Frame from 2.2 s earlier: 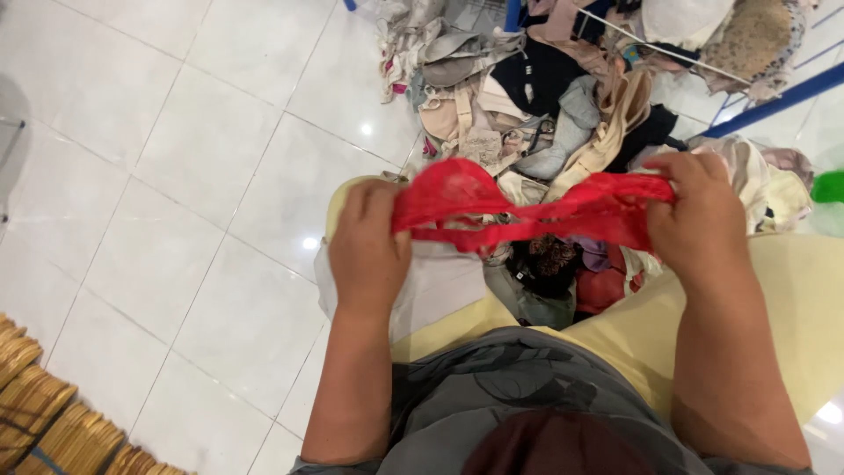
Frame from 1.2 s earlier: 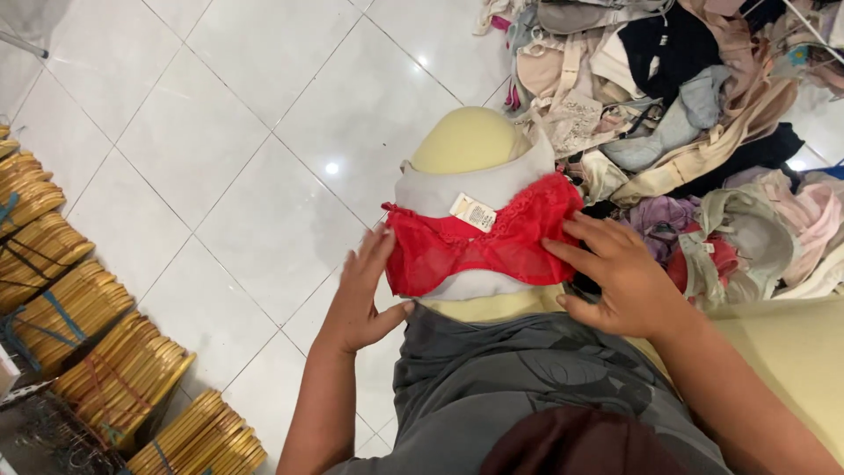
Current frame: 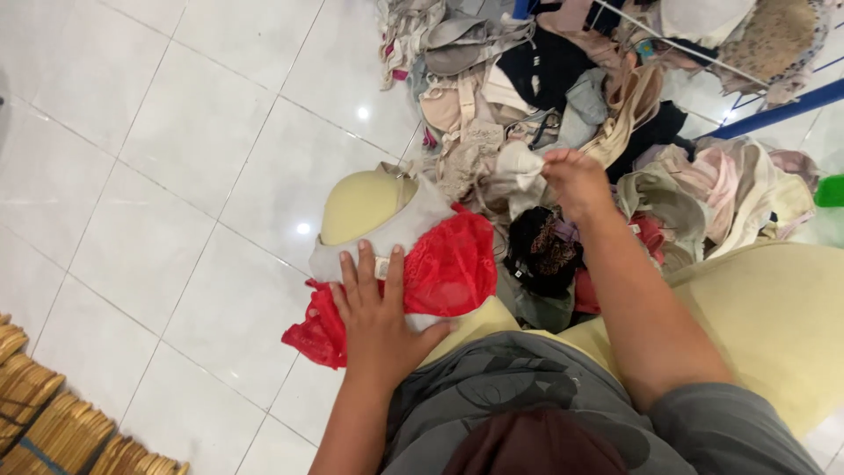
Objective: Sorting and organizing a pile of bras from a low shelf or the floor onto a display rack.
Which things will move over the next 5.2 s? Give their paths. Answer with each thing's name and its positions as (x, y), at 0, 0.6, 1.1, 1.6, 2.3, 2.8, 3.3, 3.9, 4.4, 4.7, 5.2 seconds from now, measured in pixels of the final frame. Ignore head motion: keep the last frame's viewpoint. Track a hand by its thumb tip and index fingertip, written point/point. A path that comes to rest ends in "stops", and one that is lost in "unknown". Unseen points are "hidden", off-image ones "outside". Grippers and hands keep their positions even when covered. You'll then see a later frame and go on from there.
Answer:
red lace bra: (419, 280) (430, 301) stops
white dotted bra: (520, 172) (596, 261) (619, 179) (565, 200) (625, 195) (610, 234) (607, 203) (389, 281) (394, 305) (410, 295) (451, 264)
coral pink bra: (633, 251) (633, 251) (633, 251) (633, 251) (633, 251) (633, 251) (633, 251) (633, 251) (633, 251) (633, 251) (618, 262)
left hand: (454, 327)/(396, 247) (567, 240)/(583, 200) (473, 191)/(490, 163) (537, 195)/(549, 160) (577, 274)/(567, 184) (545, 226)/(572, 201) (422, 194)/(437, 154) (288, 333)/(284, 313) (347, 374)/(330, 330) (432, 347)/(368, 265) (433, 294)/(408, 235)
right hand: (548, 166)/(545, 158) (597, 215)/(588, 219) (718, 196)/(719, 178) (594, 248)/(581, 210) (595, 212)/(577, 209) (611, 230)/(612, 212) (748, 218)/(725, 201) (522, 246)/(488, 209) (495, 307)/(464, 269) (471, 320)/(446, 281) (633, 247)/(672, 238)

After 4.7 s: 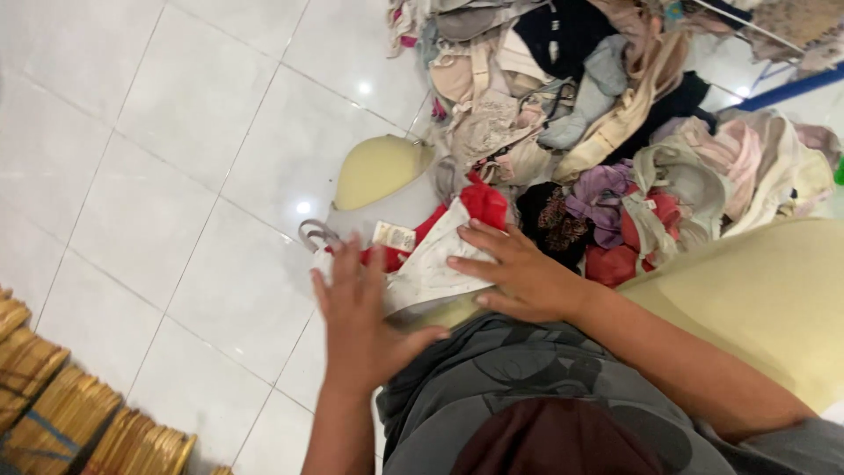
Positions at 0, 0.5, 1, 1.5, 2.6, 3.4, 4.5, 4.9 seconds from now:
white dotted bra: (422, 270) (474, 236) (511, 247) (492, 269) stops
coral pink bra: (633, 237) (630, 241) (600, 168) (611, 194) (637, 168) (679, 179) (397, 252) (402, 244)
pale mint green bra: (679, 191) (689, 189) (651, 139) (638, 147) hidden (605, 209) stops
left hand: (440, 324)/(375, 241) (441, 272)/(416, 210) (520, 280)/(481, 196) (582, 197)/(584, 214) (561, 187)/(565, 149) (496, 161)/(513, 137) (311, 351)/(318, 341) (393, 307)/(337, 268)
right hand: (480, 298)/(455, 258) (644, 226)/(685, 218) (632, 145)/(623, 127) (655, 153)/(636, 131) (587, 196)/(573, 191) outside (510, 241)/(470, 209) (547, 207)/(560, 179)

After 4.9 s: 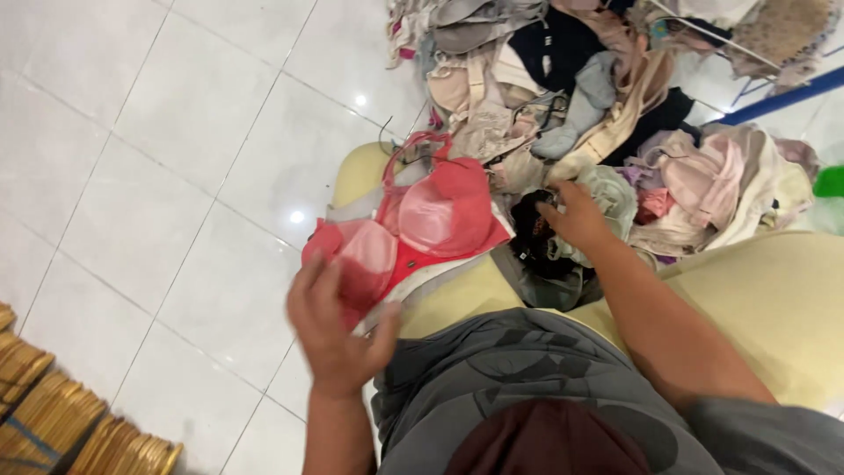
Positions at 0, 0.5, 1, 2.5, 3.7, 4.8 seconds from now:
coral pink bra: (402, 237) (415, 234) (430, 227) (374, 216) stops
pale mint green bra: (600, 205) (589, 210) (612, 98) (740, 115) (443, 159) (397, 240)
left hand: (392, 302)/(337, 261) (456, 261)/(411, 205) (483, 238)/(448, 176) (488, 159)/(493, 120) (260, 227)/(257, 199) (444, 289)/(410, 211)
right hand: (542, 210)/(554, 183) (596, 229)/(628, 228) (643, 156)/(623, 138) (812, 86)/(798, 76) (609, 148)/(597, 152) (479, 231)/(466, 208)

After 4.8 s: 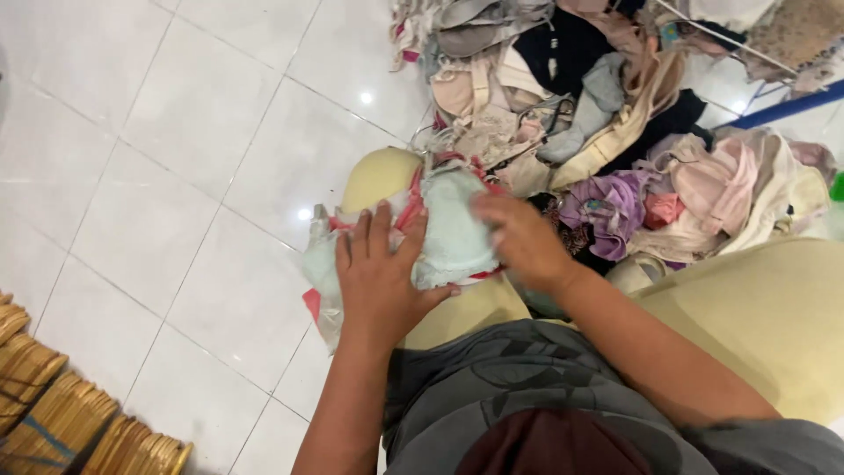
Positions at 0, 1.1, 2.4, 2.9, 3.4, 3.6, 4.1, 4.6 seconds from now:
black bra with red floral embroidery: (570, 235) (585, 151) (574, 202) (625, 252) (627, 205) (605, 205) (583, 229) (612, 199)
left hand: (456, 293)/(421, 213) (446, 221)/(386, 159) (543, 194)/(564, 165) (613, 279)/(631, 178) (520, 195)/(550, 153) (514, 185)/(555, 137) (555, 211)/(599, 162) (563, 207)/(589, 151)
right hand: (491, 233)/(478, 209) (621, 157)/(619, 121) (605, 218)/(655, 144) (648, 216)/(650, 193) (702, 232)/(707, 197) (656, 269)/(673, 232) (590, 263)/(617, 220) (585, 226)/(653, 146)

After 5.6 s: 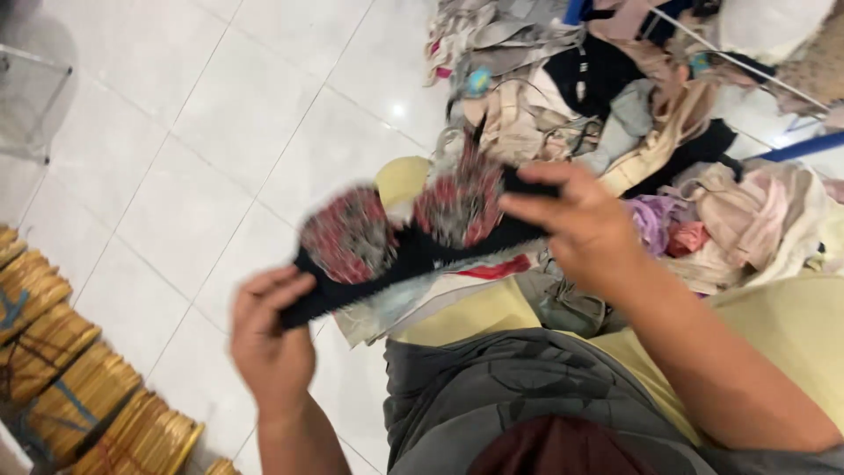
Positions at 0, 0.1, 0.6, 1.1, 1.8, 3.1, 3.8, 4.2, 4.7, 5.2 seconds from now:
black bra with red floral embroidery: (409, 237) (403, 259) (416, 257) (414, 238) (429, 233) (413, 222) stops
pale pink padded bra: hidden hidden hidden (542, 244) (552, 233) outside hidden hidden hidden outside
olive grey padded bra: (567, 303) (567, 303) (567, 303) (567, 303) (567, 303) (614, 272) (600, 235) stops
left hand: (298, 306)/(306, 281) (333, 334)/(337, 308) (474, 304)/(403, 221) (451, 262)/(414, 198) (431, 265)/(416, 207) (631, 270)/(605, 199) (637, 291)/(590, 220) (629, 272)/(635, 184) (554, 218)/(578, 193) (602, 257)/(638, 240)
right hand: (558, 223)/(506, 205) (519, 251)/(477, 237) (496, 285)/(481, 245) (606, 267)/(610, 268) (533, 257)/(532, 272) (692, 179)/(672, 152) (659, 230)/(660, 201) (704, 242)/(719, 212) (758, 294)/(753, 271) (818, 224)/(807, 215)

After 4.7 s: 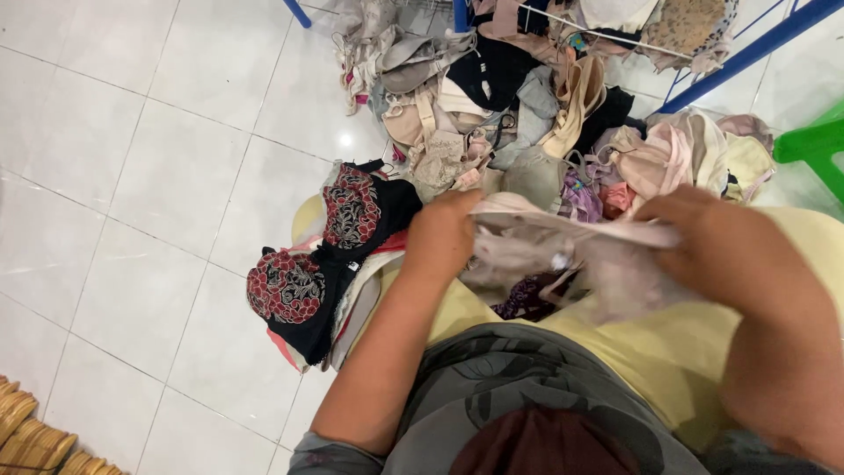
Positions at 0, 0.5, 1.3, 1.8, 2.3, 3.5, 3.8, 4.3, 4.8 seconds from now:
coral pink bra: (392, 243) (392, 243) (392, 243) (392, 243) (392, 243) (253, 359) (265, 351) (289, 339) hidden
pale pink padded bra: (574, 244) (690, 158) (650, 136) (567, 211) (315, 156) (43, 364) (160, 311) (326, 225) hidden
left hand: (464, 218)/(479, 190) (512, 244)/(538, 221) (447, 208)/(449, 174) (454, 213)/(448, 198) (234, 259)/(218, 226) (385, 306)/(319, 254) (383, 293)/(329, 253) (410, 294)/(355, 238) (555, 235)/(509, 137)
right hand: (649, 245)/(642, 226) (693, 170)/(684, 164) (699, 202)/(694, 181) (746, 205)/(730, 178) (556, 99)/(516, 85) (378, 286)/(366, 251) (407, 286)/(397, 294) (392, 250)/(383, 239) (563, 156)/(549, 142)

